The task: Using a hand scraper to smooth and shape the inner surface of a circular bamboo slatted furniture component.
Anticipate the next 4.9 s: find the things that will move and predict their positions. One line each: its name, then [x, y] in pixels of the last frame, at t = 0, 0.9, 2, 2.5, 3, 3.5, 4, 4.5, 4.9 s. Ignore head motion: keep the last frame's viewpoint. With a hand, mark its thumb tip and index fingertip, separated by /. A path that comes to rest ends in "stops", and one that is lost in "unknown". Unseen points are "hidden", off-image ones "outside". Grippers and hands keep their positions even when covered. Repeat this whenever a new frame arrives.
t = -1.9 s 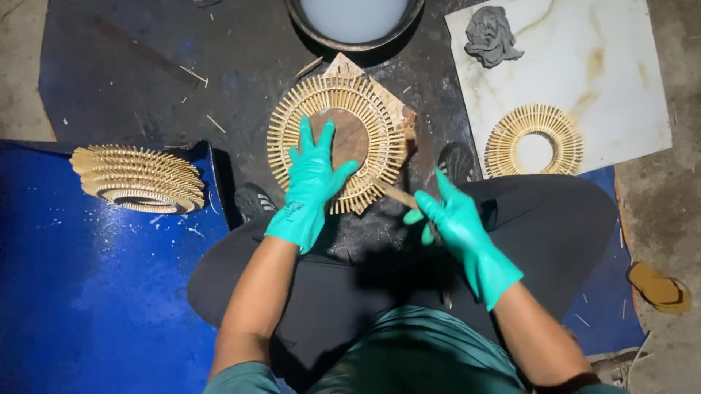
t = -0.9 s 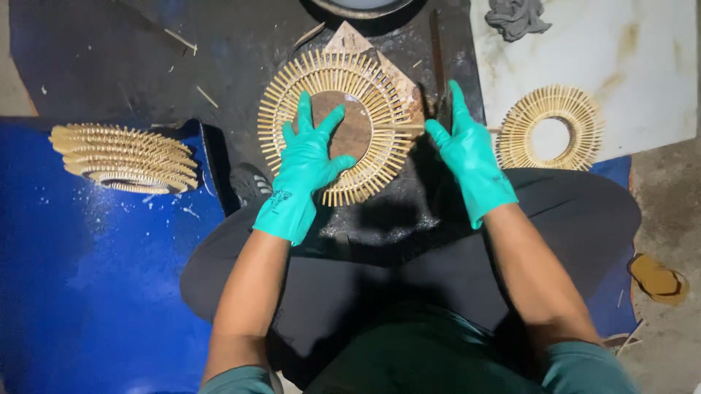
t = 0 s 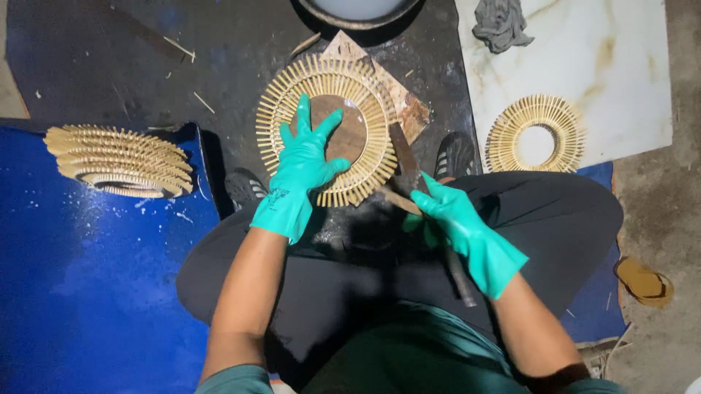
long dark metal blade: [427, 208] [440, 177] [435, 102] [439, 165] [428, 241] [455, 97] [440, 102] [437, 97] [441, 102]
flat wooden stick: [403, 202] [415, 157] [406, 129] [405, 158] [400, 191] [419, 126] [411, 132] [410, 122] [414, 124]
left hand: [347, 170]/[339, 115] [350, 169]/[334, 110] [345, 168]/[331, 111] [347, 164]/[327, 108] [348, 162]/[326, 109] [351, 163]/[328, 113] [349, 166]/[333, 114] [350, 164]/[333, 112] [346, 166]/[335, 118]
right hand: [420, 196]/[421, 174] [430, 159]/[433, 146] [413, 125]/[429, 125] [421, 155]/[430, 146] [417, 199]/[403, 201] [431, 123]/[462, 103] [419, 129]/[433, 115] [418, 120]/[436, 109] [422, 121]/[436, 111]

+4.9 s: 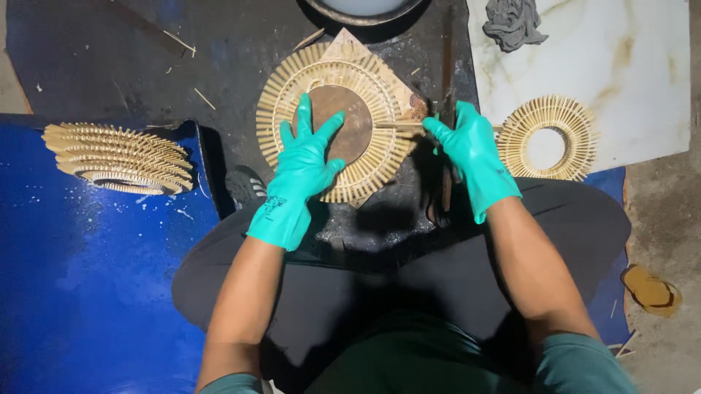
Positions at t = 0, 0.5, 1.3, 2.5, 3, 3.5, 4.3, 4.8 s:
long dark metal blade: [448, 104] [444, 103] [452, 127] [517, 115] [456, 105] [469, 227] [444, 217] [485, 110]
flat wooden stick: [418, 126] [417, 125] [415, 122] [441, 146] [423, 127] [427, 193] [422, 195] [436, 130]
right hand: [427, 123]/[442, 113] [425, 124]/[446, 109] [435, 121]/[456, 99] [463, 146]/[493, 112] [435, 123]/[452, 114] [447, 179]/[447, 153] [434, 187]/[433, 170] [450, 134]/[476, 113]

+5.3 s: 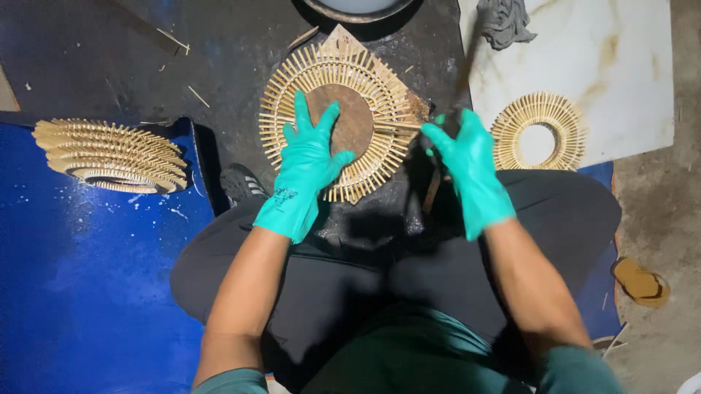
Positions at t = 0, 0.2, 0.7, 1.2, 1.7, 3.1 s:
long dark metal blade: [458, 101] [501, 177] [504, 188] [476, 89] [447, 96] [434, 87]
flat wooden stick: [414, 127] [416, 165] [401, 177] [432, 112] [414, 118] [405, 116]
right hand: [428, 130]/[442, 124] [435, 155]/[441, 144] [417, 169]/[419, 157] [445, 109]/[472, 106] [423, 114]/[446, 105] [415, 111]/[444, 106]

